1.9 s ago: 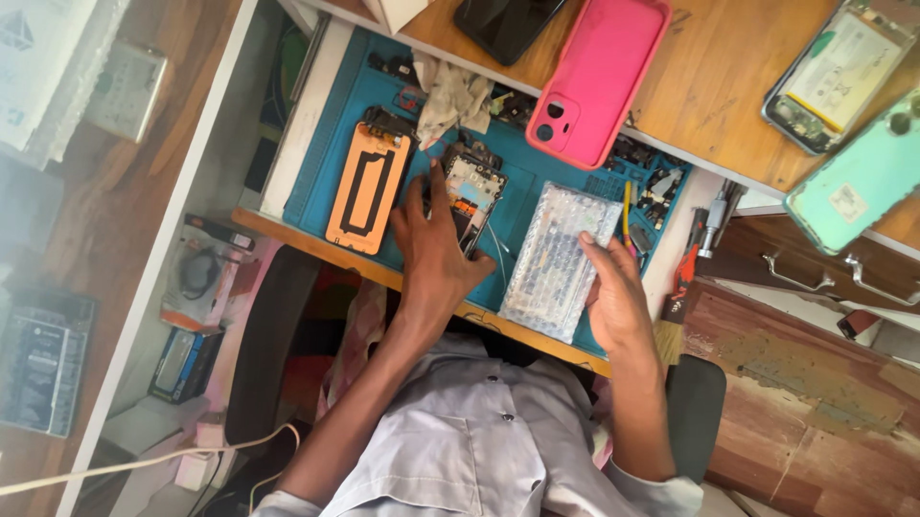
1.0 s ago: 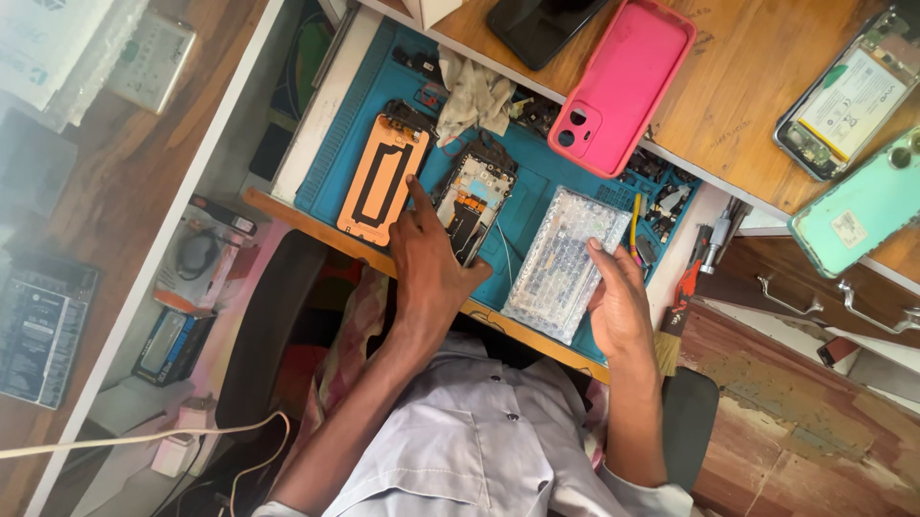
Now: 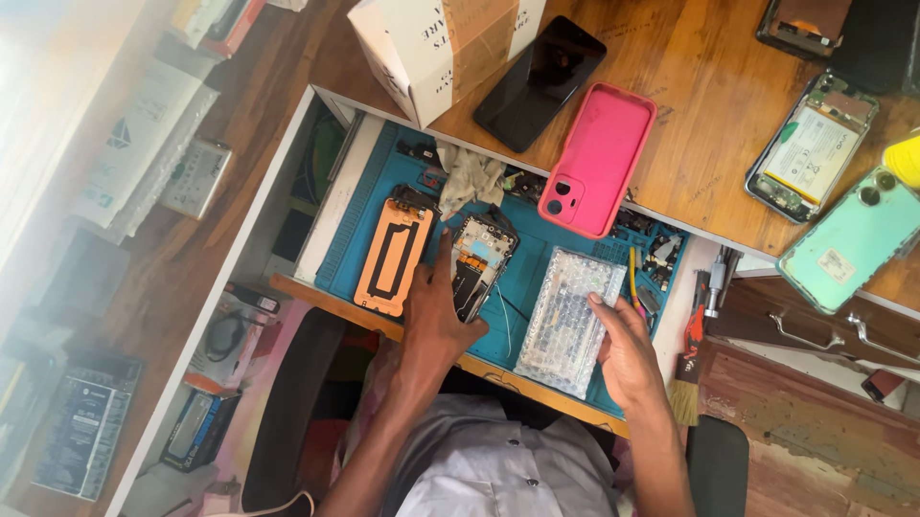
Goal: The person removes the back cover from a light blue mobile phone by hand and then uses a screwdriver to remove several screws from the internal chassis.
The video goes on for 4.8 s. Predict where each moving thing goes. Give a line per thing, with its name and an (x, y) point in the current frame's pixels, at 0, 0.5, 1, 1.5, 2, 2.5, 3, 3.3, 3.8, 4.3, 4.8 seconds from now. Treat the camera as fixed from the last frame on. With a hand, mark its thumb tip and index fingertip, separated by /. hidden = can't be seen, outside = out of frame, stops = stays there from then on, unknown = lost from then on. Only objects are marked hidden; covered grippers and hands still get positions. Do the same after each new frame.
disassembled phone chassis: (479, 263) (377, 229) (274, 87) (317, 45) (333, 31) (343, 7) (322, 46) stops
white taped cardboard box: (446, 43) (446, 43) (446, 43) (446, 43) (446, 43) (446, 43) (471, 16) (427, 51) (226, 287) (249, 354) (226, 378)
left hand: (480, 326)/(441, 231) (390, 302)/(326, 197) (309, 152)/(259, 82) (340, 113)/(303, 60) (358, 91)/(312, 25) (373, 55)/outside (471, 97)/outside (437, 147)/(375, 56) (207, 379)/(157, 295) (285, 421)/(188, 419) (261, 423)/(157, 422)

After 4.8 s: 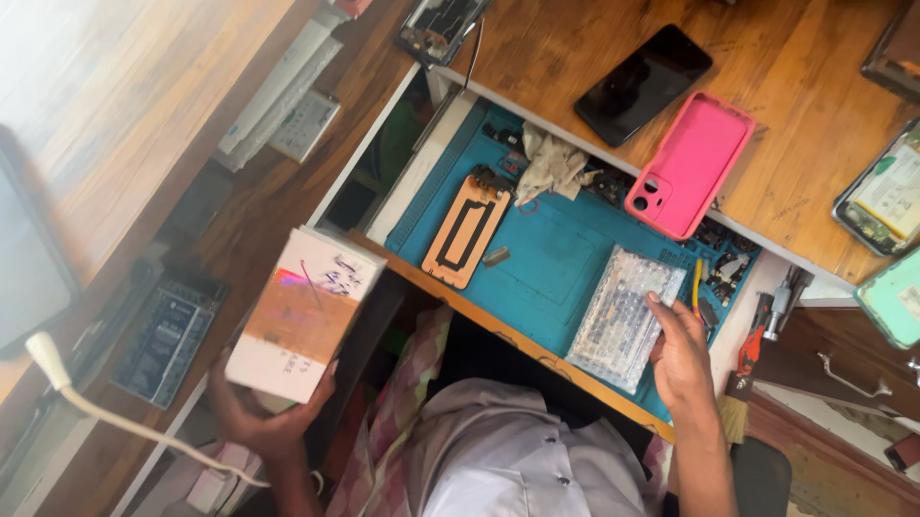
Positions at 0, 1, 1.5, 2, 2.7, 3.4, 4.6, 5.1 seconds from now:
bubble-wrapped package: (625, 319) (627, 317) (618, 316) (581, 299) (518, 269) (528, 261) (507, 103) (532, 43)
white taped cardboard box: (305, 316) (289, 334) (326, 221) (354, 196) (345, 211) (354, 208) stops
left hand: (326, 366)/(234, 347) (302, 382)/(231, 356) (345, 222)/(325, 237) (349, 228)/(306, 198) (327, 214)/(302, 205) (531, 258)/(523, 202) (502, 23)/(499, 9) (551, 4)/outside
right hand: (656, 306)/(647, 295) (656, 300)/(648, 292) (644, 293)/(639, 298) (588, 298)/(582, 274) (522, 304)/(528, 251) (526, 316)/(538, 266) (627, 288)/(605, 263) (888, 354)/(911, 348)

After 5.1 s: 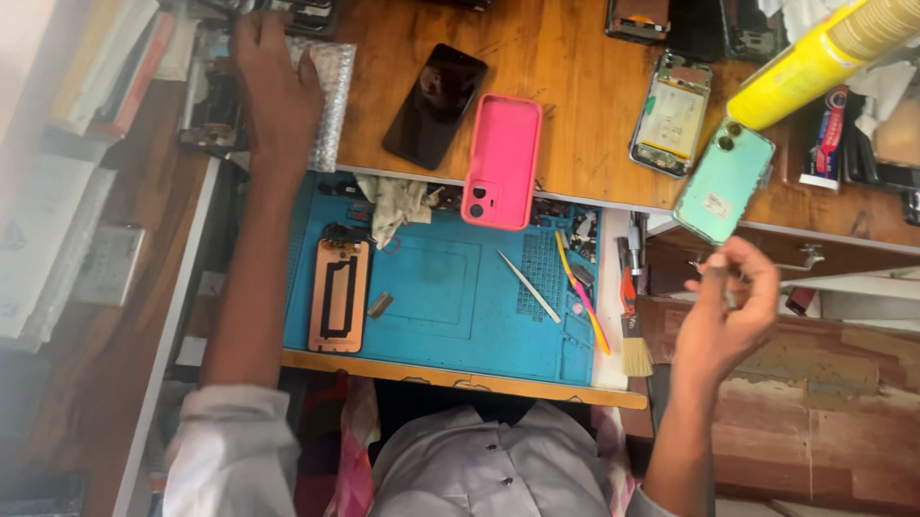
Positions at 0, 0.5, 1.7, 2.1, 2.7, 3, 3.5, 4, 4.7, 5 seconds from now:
bubble-wrapped package: (313, 105) (321, 106) (313, 169) stops
light blue phone: (723, 181) (716, 200) (445, 336) (463, 345) (474, 352) (486, 354) (505, 345) (511, 351) (506, 346) (499, 342)
metal tweezers: (529, 286) (529, 286) (524, 294) (594, 292) (597, 264) stops
small metal pry blade: (582, 277) (582, 277) (582, 277) (592, 273) (605, 267) (612, 264) (586, 293) (564, 289) (621, 306) (558, 296)
left hand: (312, 64)/(293, 25) (355, 112)/(352, 78) (437, 322)/(472, 305) (457, 329)/(482, 306) (450, 320)/(494, 302) (440, 311)/(494, 285) (427, 277)/(508, 245) (429, 297)/(521, 264) (422, 288)/(503, 263) (413, 295)/(496, 255)
right hand: (714, 253)/(729, 240) (708, 241)/(736, 220) (532, 312)/(541, 300) (590, 299)/(596, 296) (586, 281)/(587, 270) (610, 270)/(618, 265) (594, 309)/(604, 288) (572, 306)/(586, 284) (623, 315)/(622, 295) (565, 312)/(598, 258)

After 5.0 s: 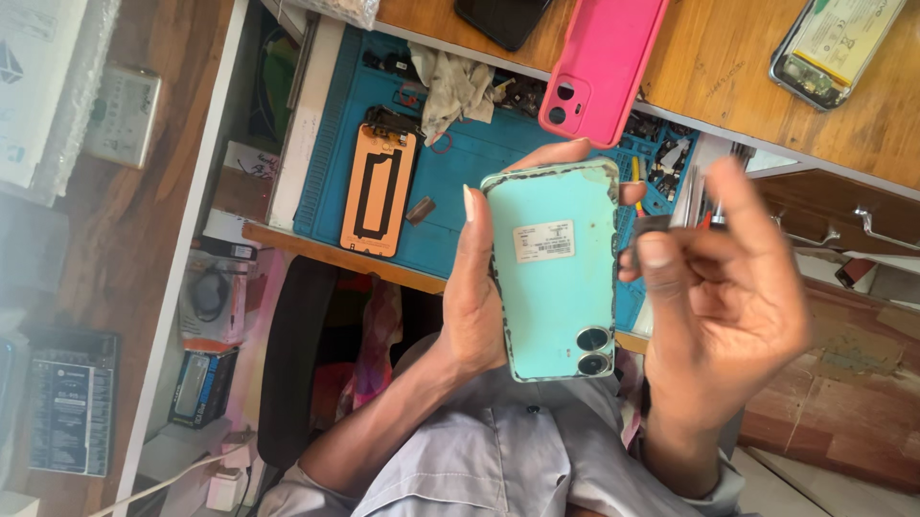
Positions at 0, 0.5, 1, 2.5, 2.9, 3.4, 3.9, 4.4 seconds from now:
light blue phone: (553, 270) (554, 274) (550, 273) (578, 314) (572, 311) (568, 306) (569, 292) (539, 324)
small metal pry blade: (651, 227) (636, 233) (629, 233) (669, 290) (658, 264) (637, 273) (631, 264) (591, 268)
left hand: (457, 188)/(575, 157) (456, 201)/(571, 173) (458, 204)/(568, 175) (588, 275)/(633, 245) (579, 272)/(623, 239) (594, 411)/(601, 269) (593, 383)/(609, 244) (586, 294)/(557, 222)
right hand: (651, 249)/(720, 186) (649, 238)/(673, 216) (641, 235)/(665, 220) (676, 294)/(694, 282) (663, 271)/(691, 253) (647, 277)/(662, 262) (626, 266)/(646, 252) (602, 266)/(592, 251)

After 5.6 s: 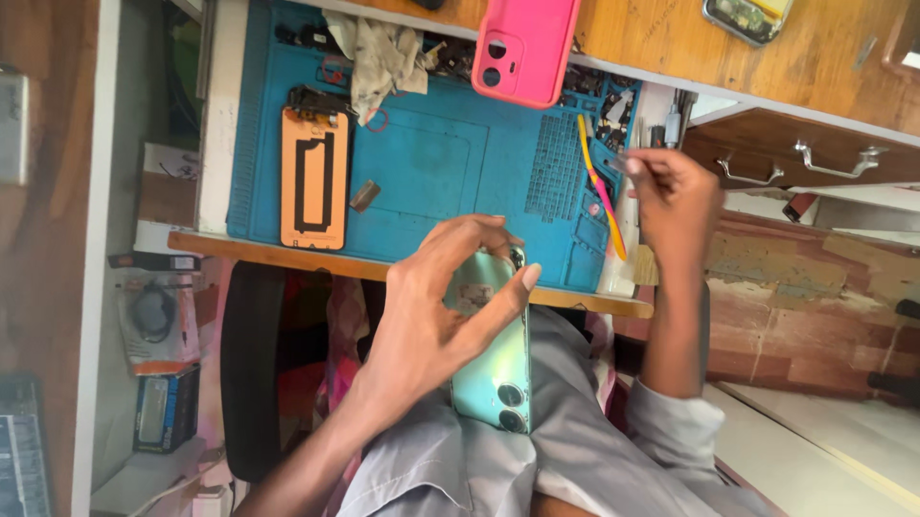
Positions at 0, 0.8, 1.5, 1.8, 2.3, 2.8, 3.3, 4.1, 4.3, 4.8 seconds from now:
light blue phone: (492, 340) (500, 346) (490, 343) (489, 337) (495, 334) (503, 327) (528, 216) (496, 225) (496, 231) (501, 247)
small metal pry blade: (618, 164) (585, 167) stops
left hand: (526, 277)/(502, 254) (535, 314)/(505, 288) (485, 315)/(487, 310) (497, 308)/(495, 295) (520, 285)/(504, 273) (530, 276)/(514, 250) (533, 296)/(496, 170) (478, 223)/(481, 167) (473, 225)/(476, 172) (469, 224)/(480, 179)
right hand: (629, 158)/(629, 149) (532, 362)/(501, 236) (530, 308)/(497, 240) (522, 301)/(494, 249) (534, 318)/(518, 228) (537, 348)/(532, 232) (543, 265)/(565, 142) (509, 255)/(524, 212) (511, 253)/(525, 214) (517, 250)/(524, 217)

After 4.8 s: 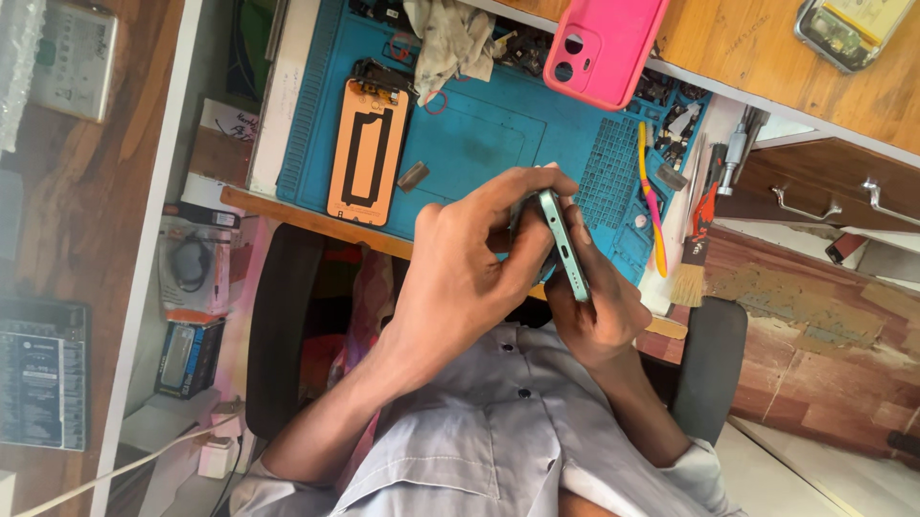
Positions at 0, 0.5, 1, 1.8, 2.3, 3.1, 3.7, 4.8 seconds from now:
light blue phone: (562, 247) (567, 219) (598, 207) (621, 213) (590, 237) (565, 226) (591, 231) (692, 225)
light blue phone back cover: hidden hidden hidden (609, 210) (567, 240) (528, 227) (506, 236) (469, 235)
left hand: (543, 219)/(561, 175) (561, 273)/(589, 181) (557, 291)/(586, 213) (584, 310)/(601, 242) (586, 259)/(604, 122) (535, 217)/(549, 109) (520, 203)/(541, 133) (475, 173)/(475, 153)
right hand: (568, 254)/(587, 221) (605, 296)/(622, 167) (590, 315)/(618, 168) (602, 317)/(639, 175) (559, 320)/(608, 184) (550, 309)/(590, 186) (601, 266)/(613, 179) (731, 195)/(708, 181)

